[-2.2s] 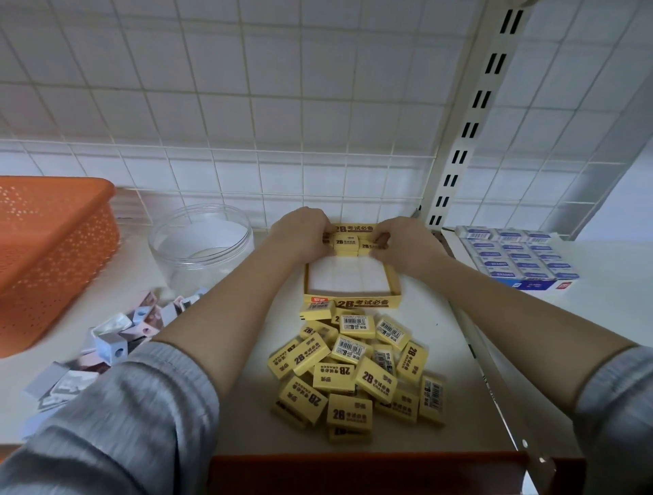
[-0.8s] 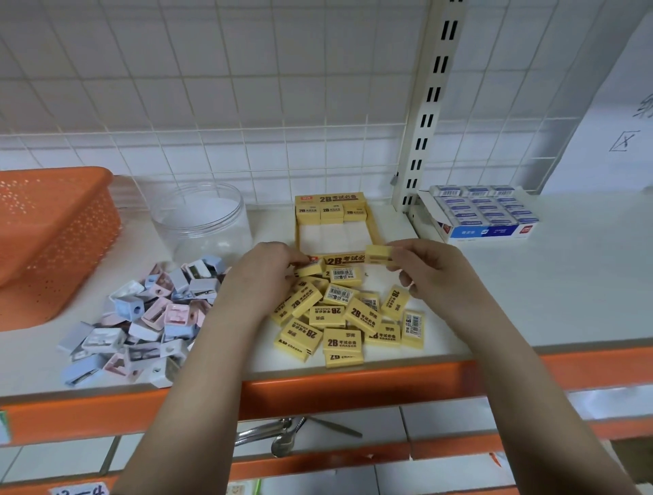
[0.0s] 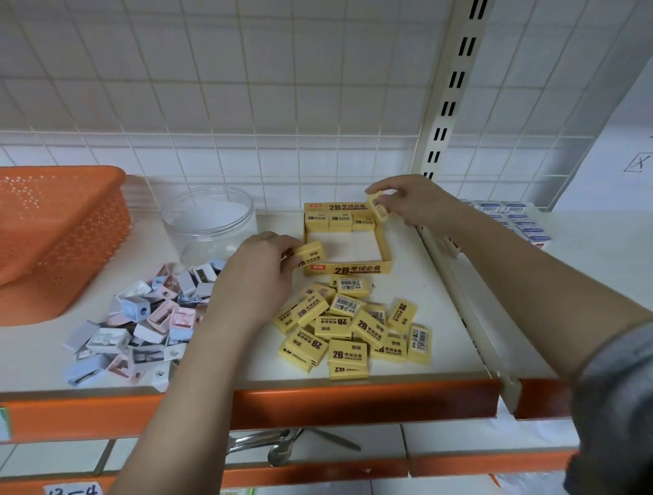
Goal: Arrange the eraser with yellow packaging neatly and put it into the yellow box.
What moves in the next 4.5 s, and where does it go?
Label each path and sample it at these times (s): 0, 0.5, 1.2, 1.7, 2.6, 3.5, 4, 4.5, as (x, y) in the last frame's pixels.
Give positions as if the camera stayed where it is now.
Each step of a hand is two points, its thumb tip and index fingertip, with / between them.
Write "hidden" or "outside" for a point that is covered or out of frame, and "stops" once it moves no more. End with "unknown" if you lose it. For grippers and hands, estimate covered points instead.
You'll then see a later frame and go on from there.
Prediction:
yellow 2B eraser: (377, 207) (364, 214) stops
yellow 2B eraser: (308, 253) (302, 241) (302, 234) (324, 220) (321, 232) stops
yellow 2B eraser: (402, 313) (402, 313) (402, 313) (402, 313) (402, 313) (405, 304) (399, 289) (355, 215)
yellow 2B eraser: (308, 307) (308, 307) (308, 307) (308, 307) (308, 307) (308, 307) (314, 302) (295, 275)
left hand: (294, 248)/(303, 239) (289, 234)/(296, 225) (289, 230)/(291, 220) (312, 214)/(314, 207) (315, 234)/(316, 225) (308, 256)/(313, 251) (321, 308)/(313, 289) (309, 277)/(303, 270)
right hand: (379, 194)/(366, 191) (357, 208)/(358, 209) (361, 217)/(358, 213) (379, 217)/(368, 216) (389, 261)/(380, 264) (403, 316)/(397, 299) (398, 271)/(400, 266) (355, 218)/(356, 208)

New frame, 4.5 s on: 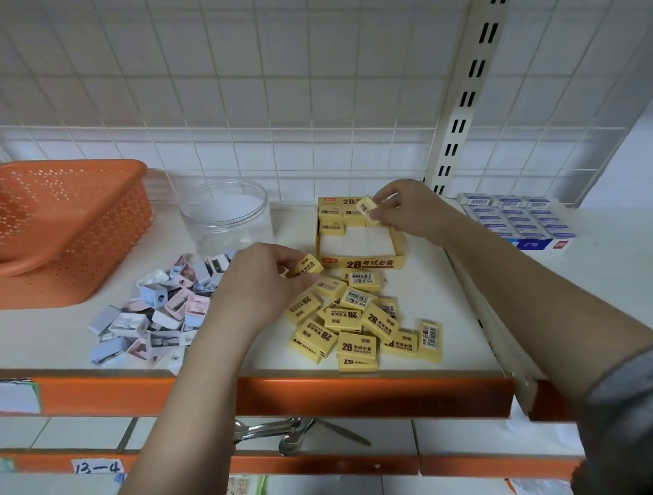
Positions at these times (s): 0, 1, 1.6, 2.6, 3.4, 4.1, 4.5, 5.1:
yellow 2B eraser: (368, 209) (330, 222) hidden hidden (331, 222) stops
yellow 2B eraser: (307, 267) (295, 251) (354, 211) (358, 227) stops
yellow 2B eraser: (430, 339) (430, 339) (430, 339) (431, 340) (456, 281) (432, 242) (385, 201) (380, 229)
yellow 2B eraser: (380, 322) (380, 322) (380, 322) (380, 322) (380, 322) (354, 289) (317, 268) (311, 252)
left hand: (320, 270)/(315, 263) (305, 252)/(301, 235) (360, 220)/(358, 199) (352, 222)/(357, 219) (378, 311)/(383, 281) (358, 293)/(356, 264) (322, 274)/(317, 250) (313, 255)/(311, 237)
right hand: (369, 212)/(370, 202) (338, 220)/(336, 221) (406, 253)/(412, 254) (418, 329)/(408, 308) (450, 287)/(444, 257) (426, 256)/(430, 244) (384, 198)/(379, 199) (381, 219)/(380, 219)

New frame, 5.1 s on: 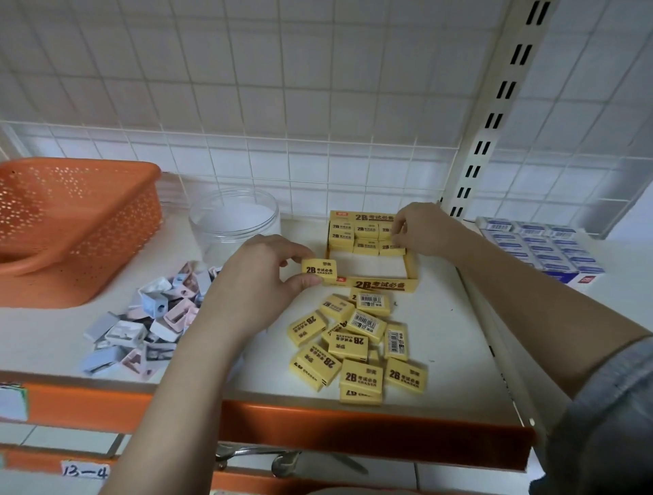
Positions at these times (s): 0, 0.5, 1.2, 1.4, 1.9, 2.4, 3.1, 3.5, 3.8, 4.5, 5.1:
yellow 2B eraser: (319, 269) (329, 256) (373, 239) stops
yellow 2B eraser: (396, 342) (396, 342) (396, 342) (396, 342) (396, 338) (431, 305) (415, 260) (407, 229) (396, 231) (394, 239) (393, 242)
yellow 2B eraser: (348, 345) (348, 345) (348, 345) (348, 345) (348, 345) (348, 345) (350, 341) (344, 314) (343, 293) (333, 274) (343, 244)
left hand: (321, 273)/(320, 253) (333, 260)/(330, 241) (378, 240)/(370, 226) (369, 234)/(364, 224) (348, 235)/(352, 227) (361, 331)/(362, 314) (348, 344)/(356, 316) (353, 327)/(353, 308) (350, 303)/(346, 285) (338, 278)/(331, 266) (353, 246)/(342, 230)
right hand: (394, 237)/(393, 237) (397, 241)/(389, 239) (427, 299)/(426, 294) (423, 313)/(420, 305) (373, 346)/(392, 315) (414, 321)/(421, 289) (419, 253)/(418, 253) (398, 230)/(400, 227) (395, 226)/(379, 221) (392, 243)/(385, 224) (397, 236)/(395, 235)

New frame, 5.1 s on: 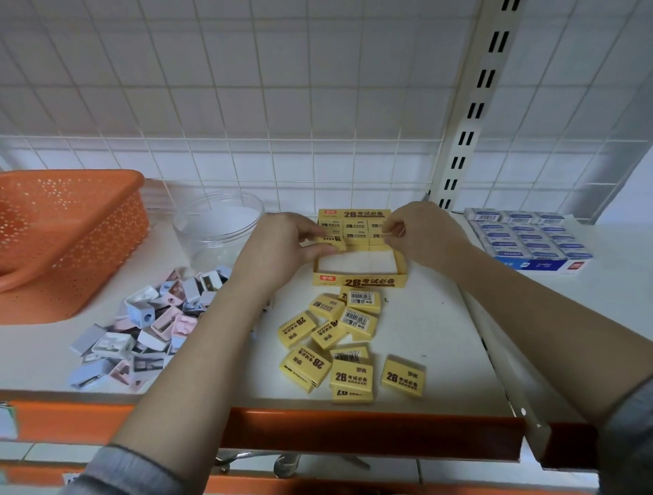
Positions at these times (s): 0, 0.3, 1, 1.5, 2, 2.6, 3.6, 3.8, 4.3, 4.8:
yellow 2B eraser: (330, 243) (349, 225) (351, 263) (330, 257) (328, 254) hidden hidden hidden hidden hidden
yellow 2B eraser: (328, 306) (328, 306) (331, 307) (301, 288) (285, 284) (332, 245) stops
yellow 2B eraser: (403, 377) (403, 377) (403, 377) (403, 377) (403, 377) (403, 377) (404, 362) (425, 323) (426, 281) (360, 245)
yellow 2B eraser: (357, 322) (357, 322) (357, 322) (357, 322) (357, 322) (357, 322) (357, 322) (357, 322) (358, 314) (322, 289)
left hand: (339, 245)/(328, 229) (356, 236)/(339, 223) (327, 310)/(340, 283) (301, 299)/(298, 276) (287, 296)/(280, 277) (337, 249)/(329, 228) (335, 274)/(340, 263) (357, 326)/(363, 297) (357, 321)/(362, 295) (314, 285)/(322, 267)
right hand: (385, 232)/(383, 231) (361, 217)/(354, 226) (340, 257)/(333, 253) (327, 261)/(329, 243) (329, 255)/(324, 245) (398, 269)/(394, 270) (389, 371)/(400, 352) (414, 330)/(423, 318) (421, 290)/(420, 278) (359, 253)/(359, 235)

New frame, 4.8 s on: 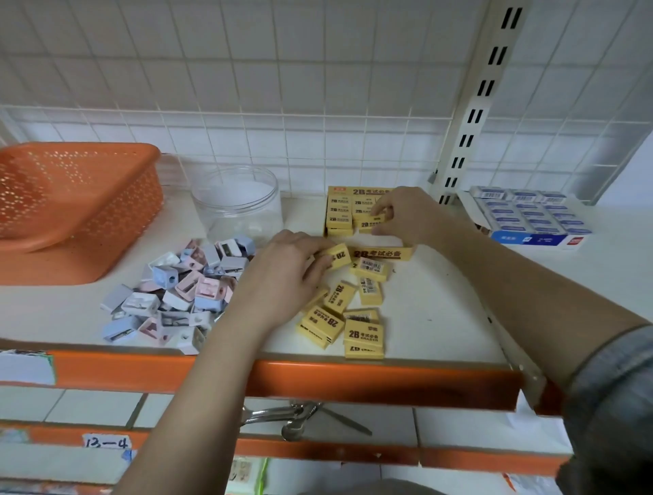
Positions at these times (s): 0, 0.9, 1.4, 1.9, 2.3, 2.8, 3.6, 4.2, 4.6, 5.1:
yellow 2B eraser: (337, 256) (321, 215) (343, 203) (389, 204) (370, 222) stops
yellow 2B eraser: (371, 267) (371, 267) (371, 267) (373, 268) (356, 260) (332, 250) (342, 213) (397, 225) (397, 217) (399, 224)
left hand: (329, 252)/(336, 237) (311, 213)/(309, 199) (336, 215)/(330, 203) (369, 276)/(376, 255) (357, 256)/(358, 247) (322, 239)/(326, 241) (332, 190)/(334, 181) (403, 216)/(411, 217) (405, 228)/(410, 205) (398, 221)/(395, 224)
right hand: (369, 227)/(369, 211) (348, 218)/(342, 214) (349, 205)/(349, 208) (392, 199)/(391, 200) (378, 213)/(371, 211) (366, 236)/(366, 215) (409, 204)/(400, 201) (453, 260)/(445, 263) (452, 266)/(444, 269) (447, 275)/(439, 280)

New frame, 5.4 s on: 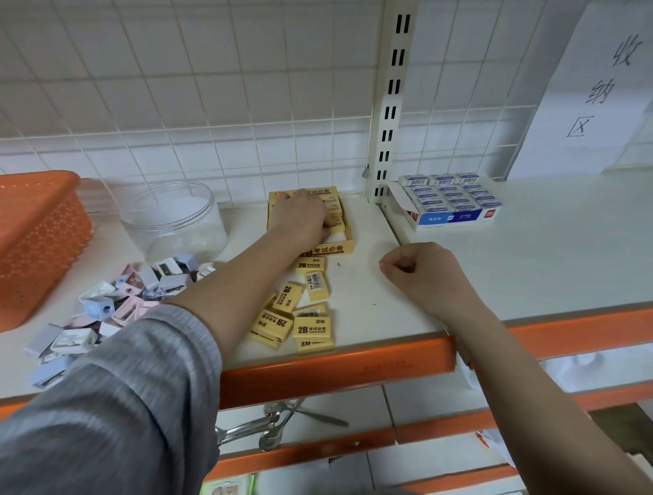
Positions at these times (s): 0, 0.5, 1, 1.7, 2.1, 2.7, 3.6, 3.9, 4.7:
yellow 2B eraser: (316, 285) (316, 285) (312, 281) (353, 246) (347, 200) (332, 217) stops
yellow 2B eraser: (271, 326) (271, 326) (271, 326) (273, 325) (269, 268) (264, 244) (275, 216) (292, 233) (292, 239)
left hand: (330, 220)/(336, 217) (292, 220)/(300, 214) (241, 275)/(253, 267) (273, 342)/(290, 301) (278, 279)/(281, 245) (271, 253)/(269, 228) (289, 213)/(270, 210) (294, 215)/(282, 217) (290, 237)/(287, 230)
right hand: (385, 262)/(377, 265) (354, 268)/(346, 269) (306, 291)/(331, 293) (364, 240)/(353, 248) (347, 192)/(340, 194) (333, 208)/(333, 213) (337, 209)/(335, 209) (342, 208)/(341, 212) (340, 212)/(338, 217)

